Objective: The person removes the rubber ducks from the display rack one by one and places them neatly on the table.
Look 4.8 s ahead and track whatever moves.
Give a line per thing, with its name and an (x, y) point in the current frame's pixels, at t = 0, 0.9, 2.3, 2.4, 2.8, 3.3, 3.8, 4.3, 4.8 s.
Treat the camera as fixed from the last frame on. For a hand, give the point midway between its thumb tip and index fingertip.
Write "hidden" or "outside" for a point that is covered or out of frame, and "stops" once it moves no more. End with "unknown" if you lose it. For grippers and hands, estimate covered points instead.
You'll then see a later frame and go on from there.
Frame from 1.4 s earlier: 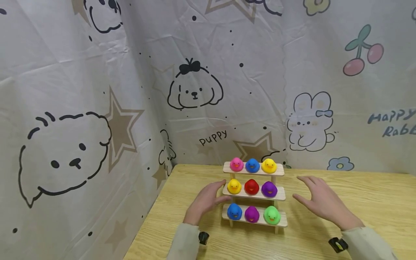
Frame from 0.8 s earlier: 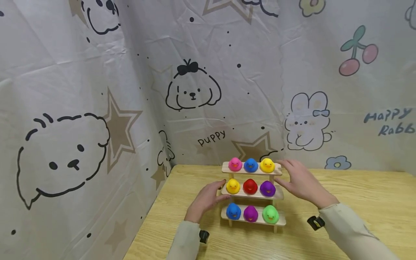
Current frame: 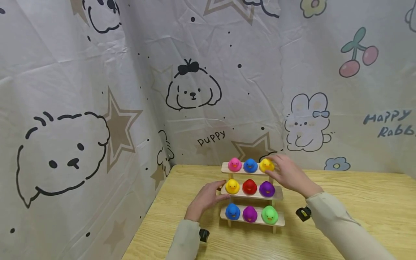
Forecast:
yellow rubber duck: (266, 165) (280, 165) (304, 185) (305, 186) (303, 192) (300, 194) (296, 194) stops
right hand: (263, 164) (277, 163) (300, 183) (300, 184) (299, 190) (296, 192) (292, 191) (292, 193) (296, 191)

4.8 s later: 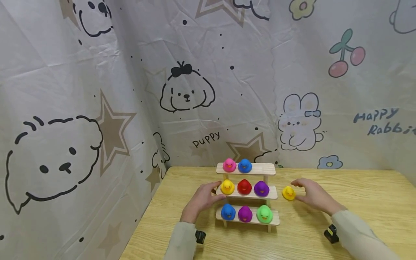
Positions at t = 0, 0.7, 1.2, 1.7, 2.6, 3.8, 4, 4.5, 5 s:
purple rubber duck: (261, 188) (261, 188) (261, 188) (261, 188) (262, 189) (281, 187) (286, 186) (296, 185) (302, 189)
right hand: (290, 190) (279, 186) (264, 186) (258, 188) (258, 189) (278, 186) (283, 185) (292, 185) (297, 187)

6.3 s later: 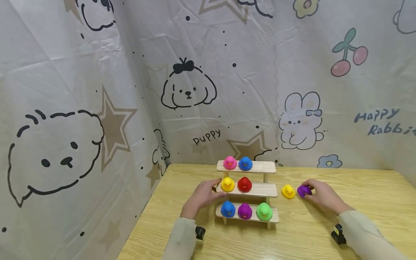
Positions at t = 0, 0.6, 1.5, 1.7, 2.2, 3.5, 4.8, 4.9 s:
right hand: (300, 190) (300, 191) (296, 187) (294, 186) (286, 187) (264, 206) (259, 210) (260, 210)

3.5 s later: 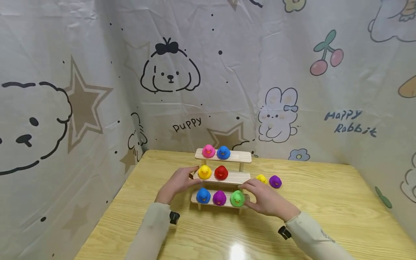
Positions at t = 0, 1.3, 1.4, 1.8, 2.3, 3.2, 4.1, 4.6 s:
green rubber duck: (237, 199) (238, 200) (238, 200) (242, 199) (249, 197) (274, 189) (296, 187) (297, 188)
right hand: (240, 194) (234, 198) (235, 198) (239, 196) (247, 195) (272, 188) (292, 183) (293, 184)

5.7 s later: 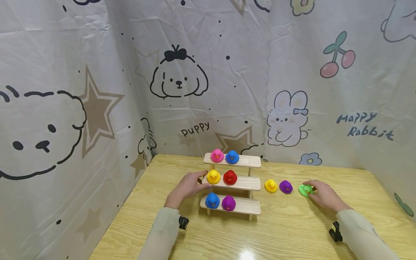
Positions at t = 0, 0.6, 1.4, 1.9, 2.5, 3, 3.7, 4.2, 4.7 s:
blue rubber duck: (232, 157) (232, 157) (232, 157) (232, 157) (232, 157) (232, 157) (232, 157) (236, 158) (255, 159)
right hand: (302, 188) (302, 188) (286, 175) (264, 168) (242, 163) (233, 156) (229, 156) (234, 158) (251, 159)

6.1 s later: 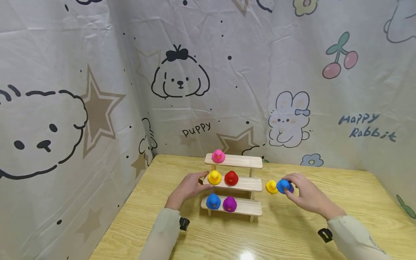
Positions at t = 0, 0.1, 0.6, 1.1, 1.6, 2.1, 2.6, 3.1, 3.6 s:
blue rubber duck: (283, 186) (283, 188) (282, 196) (278, 199) (275, 200) (273, 200) stops
right hand: (280, 185) (280, 187) (278, 194) (276, 197) (273, 198) (272, 198) (274, 193) (262, 184) (247, 180)

